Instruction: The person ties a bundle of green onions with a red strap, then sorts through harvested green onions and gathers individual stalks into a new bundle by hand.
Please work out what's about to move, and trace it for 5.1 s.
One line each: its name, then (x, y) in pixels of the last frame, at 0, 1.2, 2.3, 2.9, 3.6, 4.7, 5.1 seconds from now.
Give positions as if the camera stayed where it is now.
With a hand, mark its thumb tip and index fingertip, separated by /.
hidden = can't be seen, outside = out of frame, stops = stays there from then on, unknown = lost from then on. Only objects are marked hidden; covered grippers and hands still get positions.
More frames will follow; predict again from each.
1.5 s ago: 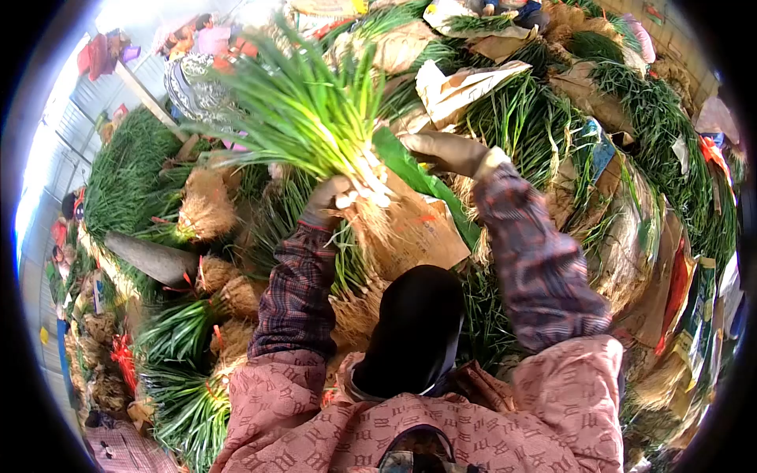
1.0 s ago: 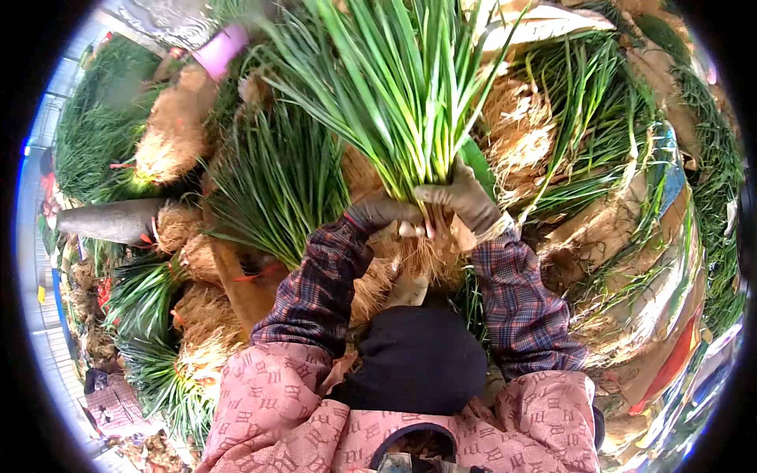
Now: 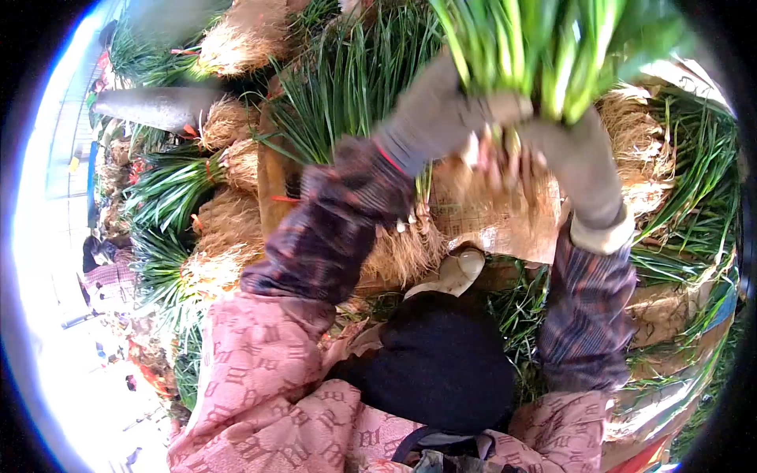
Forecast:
bundle of green onions: (526, 77) (373, 157) (447, 161) (445, 141) (445, 149) (458, 150) (443, 151)
red strap: (284, 199) (439, 181) (507, 199) (499, 204) (516, 182) (514, 199) (505, 212)
left hand: (527, 114)/(517, 60) (299, 217)/(300, 216) (481, 231)/(486, 218) (511, 181)/(514, 179) (500, 205)/(495, 200) (510, 198)/(511, 210) (496, 221)/(491, 218)
right hand: (520, 120)/(498, 99) (478, 183)/(483, 185) (540, 189)/(542, 194) (497, 204)/(507, 185) (509, 191)/(516, 190) (505, 229)/(506, 224) (454, 273)/(450, 257)

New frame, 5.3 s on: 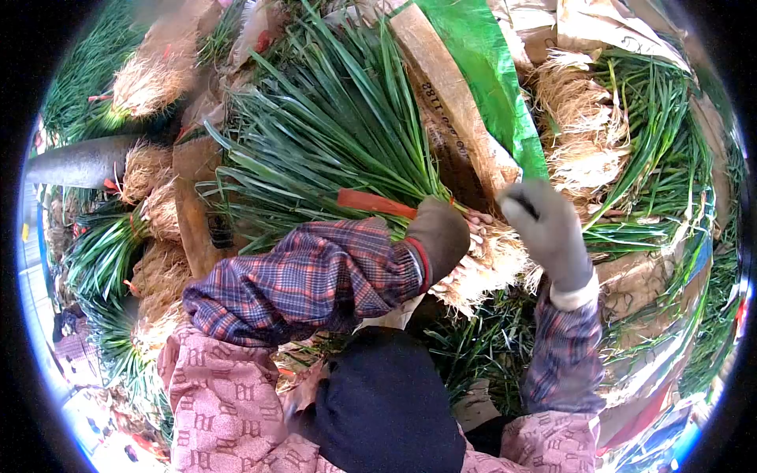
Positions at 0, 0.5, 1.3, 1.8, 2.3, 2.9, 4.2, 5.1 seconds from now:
bundle of green onions: (355, 160) (362, 161) (370, 156) (376, 159) (374, 154) (367, 155) (361, 169) (352, 164)
red strap: (384, 206) (432, 162) (445, 216) (444, 210) (430, 220) (443, 225) (438, 203) (425, 208)
left hand: (442, 238)/(434, 242) (451, 233)/(445, 228) (428, 224)/(437, 226) (435, 221)/(431, 221) (436, 210)/(428, 213) (438, 230)/(439, 221) (431, 223)/(434, 240) (410, 216)/(417, 226)
right hand: (498, 215)/(498, 199) (431, 154)/(440, 160) (460, 236)/(467, 235) (448, 213)/(459, 206) (449, 213)/(449, 213) (466, 203)/(466, 209) (426, 131)/(429, 142) (425, 150)/(424, 173)

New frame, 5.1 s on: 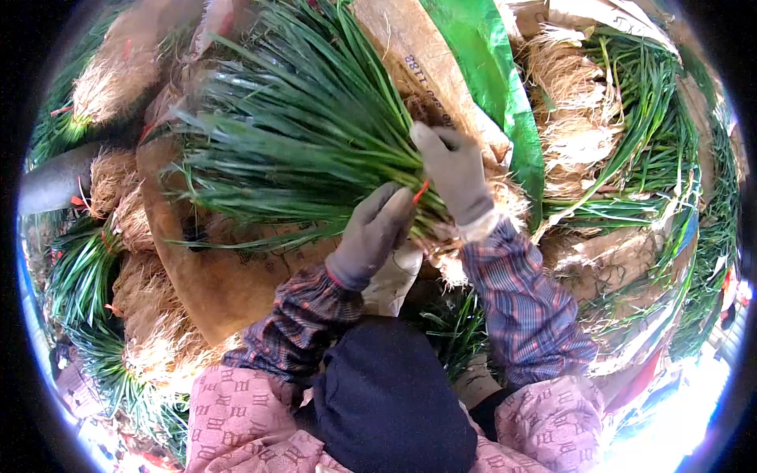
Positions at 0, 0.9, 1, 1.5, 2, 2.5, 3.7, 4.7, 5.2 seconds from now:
bundle of green onions: (337, 148) (375, 127) (383, 124) (445, 211) (330, 239) (308, 225) (269, 139) (361, 92) (366, 124)
red strap: (421, 192) (419, 188) (423, 188) (565, 291) (364, 265) (353, 257) (396, 117) (454, 122) (459, 154)
left hand: (406, 201)/(412, 211) (392, 178)/(430, 112) (395, 184)/(434, 116) (331, 206)/(337, 140) (338, 269)/(339, 243) (338, 259)/(337, 220) (359, 145)/(369, 88) (426, 109)/(428, 77) (425, 139)/(439, 104)
right hand: (419, 129)/(417, 152) (356, 222)/(366, 228) (368, 215)/(358, 224) (471, 382)/(454, 385) (608, 251)/(580, 230) (448, 239)/(423, 229) (448, 43)/(454, 67) (458, 55)/(457, 71) (443, 186)/(431, 198)

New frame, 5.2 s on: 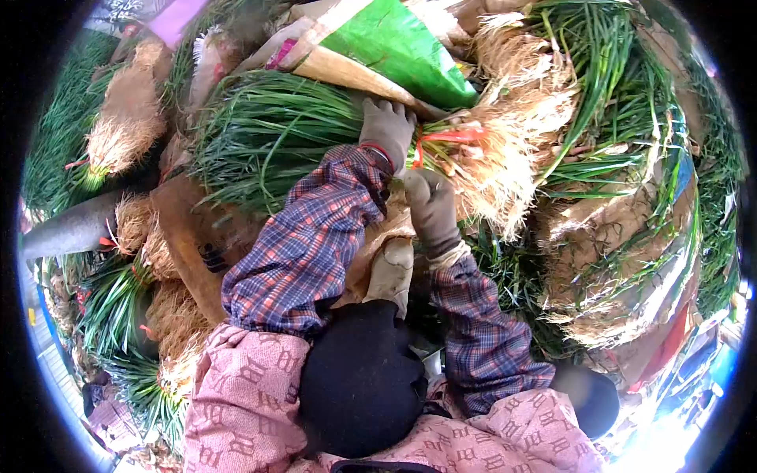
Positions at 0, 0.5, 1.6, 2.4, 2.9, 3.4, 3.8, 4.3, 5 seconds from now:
bundle of green onions: (349, 142) (343, 148) (335, 158) (327, 168) (333, 172) (334, 174) (292, 165) (150, 70) (155, 57)
red strap: (420, 148) (422, 179) (402, 223) (412, 203) (416, 194) (413, 201) (354, 172) (295, 181) (292, 286)
left hand: (402, 144)/(408, 112) (419, 199)/(416, 138) (415, 161)/(413, 145) (399, 196)/(410, 157) (369, 246)/(375, 247) (360, 282)/(364, 287) (311, 195)/(353, 164) (189, 165)/(211, 132) (216, 227)/(202, 181)
right hand: (409, 175)/(404, 189) (387, 240)/(395, 242) (425, 171)/(421, 176) (407, 259)/(415, 249) (466, 202)/(474, 186) (461, 212)/(492, 181) (449, 175)/(469, 152) (588, 201)/(643, 116) unknown

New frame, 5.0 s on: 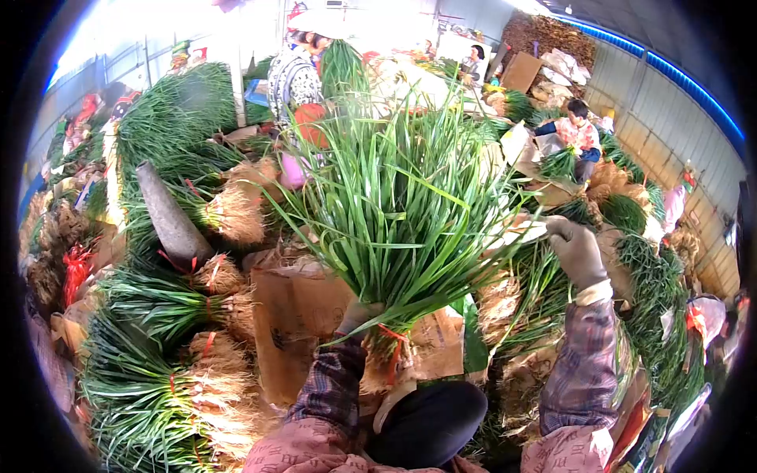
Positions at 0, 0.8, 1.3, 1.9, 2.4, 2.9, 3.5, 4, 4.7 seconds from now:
bundle of green onions: (396, 236) (436, 302) (459, 320) (441, 315) (390, 309) (360, 335) (363, 343) (352, 311) (342, 309)
red strap: (394, 338) (397, 353) (398, 359) (373, 368) (302, 372) (284, 385) (278, 387) (279, 380) (280, 392)
left hand: (384, 300)/(382, 284) (417, 351)/(402, 318) (409, 352)/(413, 339) (385, 356)/(377, 329) (315, 356)/(304, 317) (296, 372)/(287, 334) (289, 371)/(288, 336) (278, 359)/(277, 332) (272, 371)/(269, 345)
right hand: (557, 229)/(553, 224) (440, 394)/(431, 389) (452, 382)/(446, 383) (479, 313)/(473, 316) (589, 228)/(575, 237) (456, 262)/(444, 261) (517, 264)/(513, 269) (520, 271)/(500, 269) (500, 268)/(478, 251)

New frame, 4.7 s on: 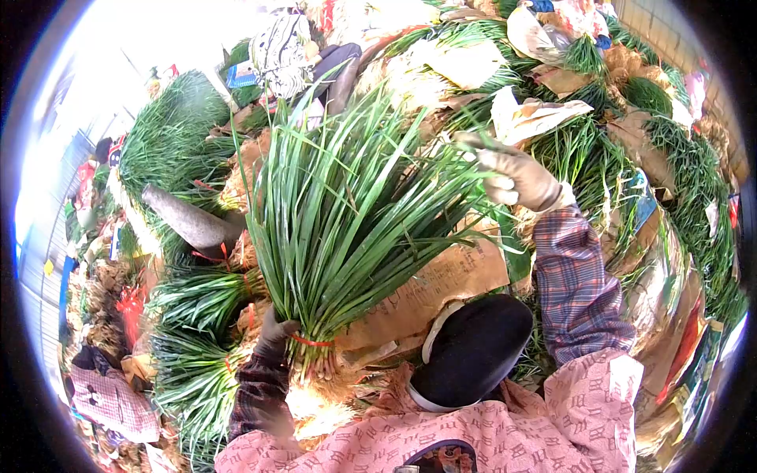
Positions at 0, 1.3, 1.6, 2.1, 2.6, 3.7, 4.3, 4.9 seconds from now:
bundle of green onions: (343, 242) (249, 283) (162, 336) (233, 443) (241, 439) (245, 428) stops
red strap: (311, 342) (301, 346) (207, 358) (272, 451) (274, 445) hidden (273, 443) (273, 443)
red strap: hidden hidden hidden (348, 381) (348, 381) (316, 338) (368, 397) (367, 355)
left hand: (296, 323)/(294, 299) (282, 333)/(271, 306) (183, 364)/(174, 351) (258, 467)/(261, 461) (275, 452)/(285, 459) (314, 347)/(317, 350) (367, 463)/(365, 465) (357, 416)/(362, 418)
right hand: (488, 155)/(462, 143) (536, 130)/(526, 116) (525, 143)/(515, 127) (460, 162)/(453, 164) (512, 195)/(508, 200) (470, 262)/(456, 233) (376, 325)/(379, 322) (399, 291)/(405, 284)

